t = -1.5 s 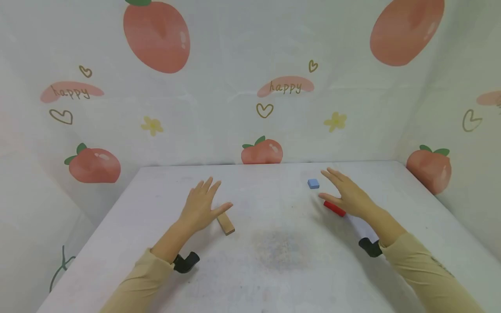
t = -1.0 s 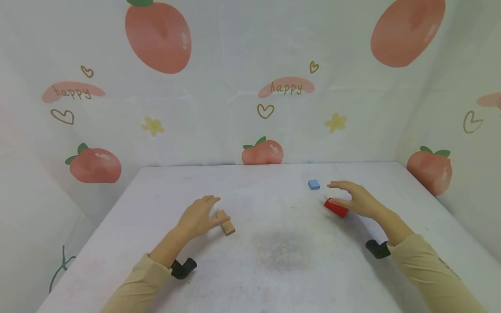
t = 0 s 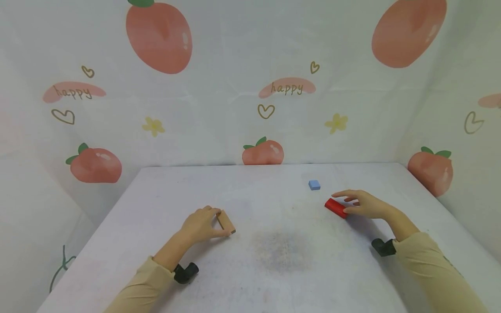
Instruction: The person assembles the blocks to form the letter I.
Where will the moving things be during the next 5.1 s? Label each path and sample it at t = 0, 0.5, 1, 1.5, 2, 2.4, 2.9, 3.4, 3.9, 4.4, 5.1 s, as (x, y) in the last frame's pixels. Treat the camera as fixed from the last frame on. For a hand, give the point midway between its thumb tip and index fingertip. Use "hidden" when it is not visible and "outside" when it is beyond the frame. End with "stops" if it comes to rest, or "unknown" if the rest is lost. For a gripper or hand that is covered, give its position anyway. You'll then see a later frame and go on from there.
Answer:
plain wooden block: (226, 222) (226, 222) (226, 222) (226, 222) (227, 222) (227, 221) (231, 216) (240, 214) (245, 214) (248, 213) (256, 214)
left hand: (221, 225) (222, 225) (221, 225) (221, 225) (222, 225) (221, 223) (228, 218) (236, 216) (241, 217) (244, 216) (253, 217)

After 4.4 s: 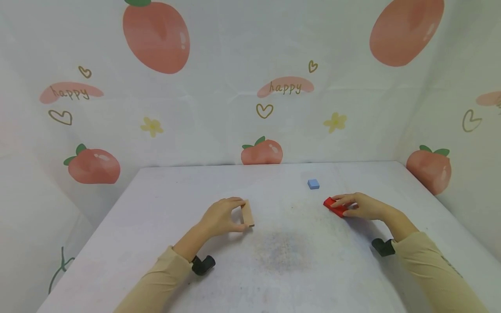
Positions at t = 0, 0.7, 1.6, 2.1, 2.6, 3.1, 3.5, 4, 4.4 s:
plain wooden block: (247, 213) (256, 213) (264, 214) (268, 214) (271, 213) (273, 214) (275, 214) stops
left hand: (244, 216) (253, 216) (263, 216) (266, 217) (269, 215) (272, 215) stops

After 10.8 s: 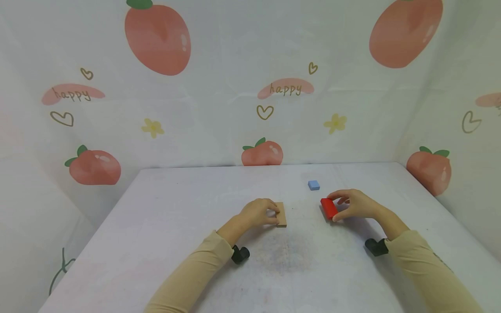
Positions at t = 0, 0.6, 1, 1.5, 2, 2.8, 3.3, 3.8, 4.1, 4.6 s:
red block: (330, 209) (327, 209) (324, 210) (318, 212) (314, 215) (308, 219) (304, 222) (301, 225) (300, 227) (298, 230)
right hand: (329, 209) (327, 210) (324, 211) (318, 214) (313, 216) (307, 222) (303, 225) (300, 228) (299, 230) (298, 233)

